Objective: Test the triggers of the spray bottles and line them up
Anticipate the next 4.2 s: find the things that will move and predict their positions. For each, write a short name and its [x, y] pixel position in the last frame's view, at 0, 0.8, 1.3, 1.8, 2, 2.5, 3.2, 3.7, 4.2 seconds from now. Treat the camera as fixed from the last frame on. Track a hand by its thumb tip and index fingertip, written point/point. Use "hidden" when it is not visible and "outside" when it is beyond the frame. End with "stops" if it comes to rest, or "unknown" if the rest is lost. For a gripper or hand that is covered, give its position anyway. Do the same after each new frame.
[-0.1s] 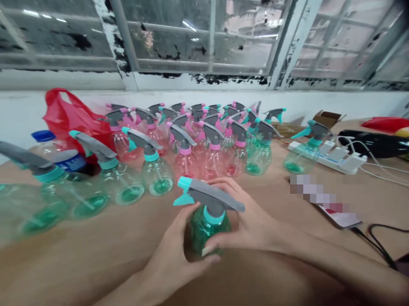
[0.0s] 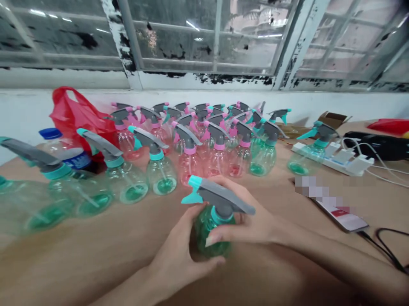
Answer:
green spray bottle with grey and teal trigger: [216, 224] [220, 200] [222, 193] stops
left hand: [219, 252]/[210, 207] [200, 234]/[201, 202] [200, 232]/[201, 204] [200, 232]/[203, 205] stops
right hand: [204, 243]/[202, 196] [216, 187]/[211, 180] [210, 172]/[219, 176] [209, 175]/[205, 168] [209, 175]/[206, 168] [209, 176]/[207, 168] [210, 178]/[207, 172] [211, 177]/[207, 170] [210, 178]/[213, 173]

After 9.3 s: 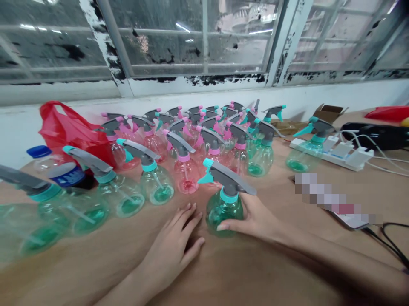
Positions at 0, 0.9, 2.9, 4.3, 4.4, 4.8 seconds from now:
green spray bottle with grey and teal trigger: [226, 205] [289, 184] [286, 153] stops
green spray bottle with grey and teal trigger: [307, 151] [307, 151] [307, 151] [213, 238] [212, 238] [211, 216]
left hand: [201, 237]/[203, 215] [245, 221]/[249, 206] [262, 202]/[265, 190] [210, 261]/[209, 212] [210, 261]/[209, 212] [200, 250]/[196, 212]
right hand: [218, 225]/[214, 188] [289, 193]/[293, 175] [310, 135]/[305, 132] [188, 231]/[186, 206] [187, 230]/[183, 207] [200, 202]/[184, 197]

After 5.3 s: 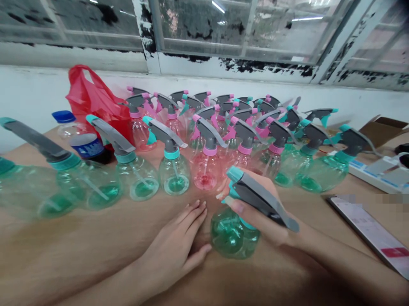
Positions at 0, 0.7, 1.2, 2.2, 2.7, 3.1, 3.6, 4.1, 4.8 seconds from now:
right hand: [230, 203]/[228, 205] [225, 210]/[223, 192] [225, 208]/[215, 193] [228, 208]/[221, 197] [228, 209]/[217, 190] [223, 208]/[228, 207] [225, 205]/[216, 191] [224, 207]/[211, 189] [226, 205]/[222, 193]

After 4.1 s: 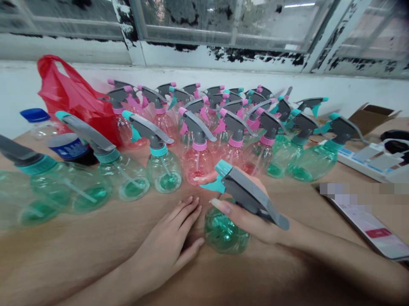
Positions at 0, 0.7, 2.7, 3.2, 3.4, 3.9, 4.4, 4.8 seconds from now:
green spray bottle with grey and teal trigger: [230, 218] [230, 217] [229, 220] [242, 219] [283, 217] [386, 161] [337, 149] [343, 153]
left hand: [201, 238]/[205, 207] [200, 238]/[204, 208] [201, 238]/[204, 208] [197, 232]/[203, 206] [212, 229]/[219, 207] [320, 226]/[325, 212] [322, 226]/[330, 213] [322, 228]/[328, 213]
right hand: [211, 205]/[198, 187] [213, 203]/[209, 190] [209, 216]/[210, 201] [249, 233]/[246, 206] [302, 229]/[294, 205] outside/[408, 149] [352, 138]/[345, 139] [355, 172]/[372, 151]

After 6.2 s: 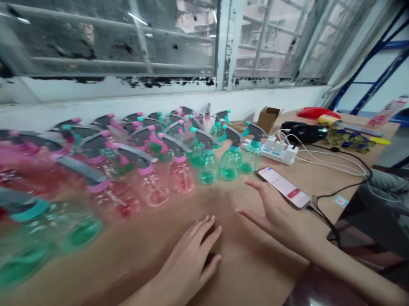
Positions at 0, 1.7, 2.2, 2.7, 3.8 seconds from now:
green spray bottle with grey and teal trigger: hidden hidden [109, 292] [95, 273] [76, 277]
right hand: [240, 210]/[245, 183] outside [124, 248]/[113, 241] [124, 237]/[112, 230] [99, 239]/[114, 236]

